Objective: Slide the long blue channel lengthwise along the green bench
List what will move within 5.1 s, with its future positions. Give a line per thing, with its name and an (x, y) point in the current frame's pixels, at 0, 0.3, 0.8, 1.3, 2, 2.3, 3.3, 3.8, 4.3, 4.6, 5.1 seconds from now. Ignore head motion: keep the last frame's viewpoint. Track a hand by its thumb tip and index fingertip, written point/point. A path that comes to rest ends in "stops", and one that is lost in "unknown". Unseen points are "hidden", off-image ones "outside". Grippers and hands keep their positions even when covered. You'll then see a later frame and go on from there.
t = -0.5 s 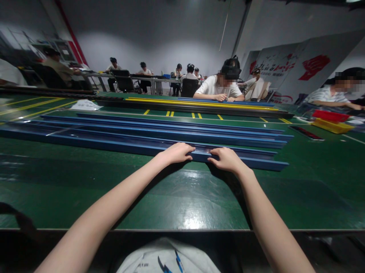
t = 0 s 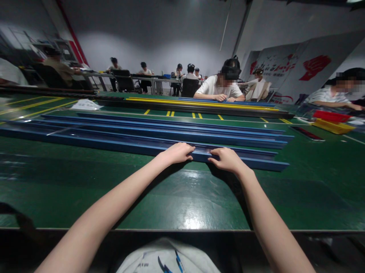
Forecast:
right hand: (209, 159)/(209, 157) (209, 159)/(210, 157) (209, 159)/(209, 157) (209, 159)/(209, 157) (209, 159)/(205, 153) (208, 159)/(204, 154) (208, 159)/(207, 152) (206, 157)/(210, 160) (207, 157)/(211, 160) (208, 157)/(211, 160) (214, 157)/(217, 161)

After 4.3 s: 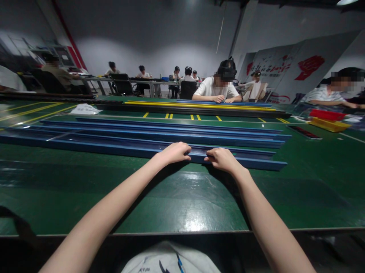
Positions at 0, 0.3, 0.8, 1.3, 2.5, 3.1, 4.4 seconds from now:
long blue channel: (143, 149) (142, 149) (146, 150) (147, 150) (147, 150) (149, 150) (151, 150)
right hand: (206, 158)/(210, 161) (206, 158)/(210, 161) (212, 159)/(215, 162) (213, 158)/(217, 162) (204, 159)/(208, 160) (208, 158)/(212, 161) (211, 158)/(216, 162)

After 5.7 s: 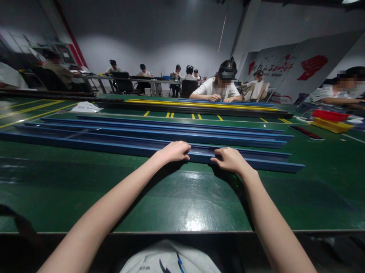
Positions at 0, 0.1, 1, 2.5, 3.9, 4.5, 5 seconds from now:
left hand: (189, 159)/(186, 155) (189, 159)/(187, 155) (190, 158)/(185, 156) (193, 160)/(196, 151) (196, 160)/(190, 156) (196, 160)/(193, 153) (196, 160)/(196, 150)
right hand: (212, 158)/(216, 160) (210, 159)/(215, 160) (211, 158)/(216, 161) (211, 159)/(210, 158) (210, 158)/(203, 154) stops

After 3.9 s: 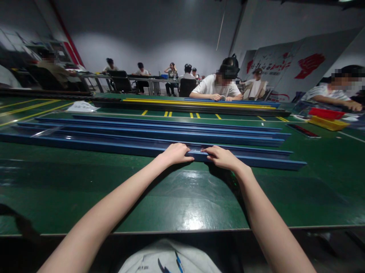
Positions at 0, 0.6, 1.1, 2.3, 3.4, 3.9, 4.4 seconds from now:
left hand: (194, 159)/(188, 155) (194, 159)/(191, 153) (193, 159)/(194, 149) (194, 159)/(188, 156) (193, 160)/(191, 151) (193, 159)/(186, 153) (194, 159)/(187, 153)

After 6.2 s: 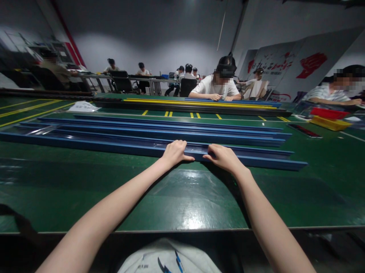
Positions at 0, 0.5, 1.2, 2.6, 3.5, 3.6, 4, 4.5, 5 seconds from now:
right hand: (205, 156)/(209, 155) (205, 156)/(210, 155) (210, 155)/(214, 156) (208, 155)/(218, 157) (208, 156)/(219, 157) (208, 155)/(216, 157) (204, 157)/(206, 154) (205, 156)/(208, 154) (212, 156)/(216, 155)

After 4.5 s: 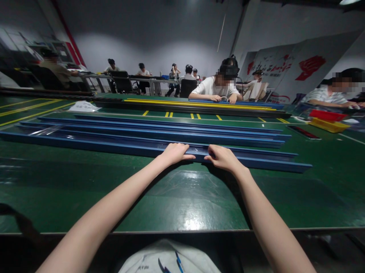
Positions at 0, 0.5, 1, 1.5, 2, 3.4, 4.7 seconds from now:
long blue channel: (157, 149) (160, 149) (162, 149) (163, 149) stops
right hand: (205, 157)/(209, 155) (212, 157)/(216, 156) (214, 156)/(218, 156) (210, 157)/(215, 156) (209, 156)/(212, 157) (205, 160)/(206, 154) (206, 156)/(211, 158)

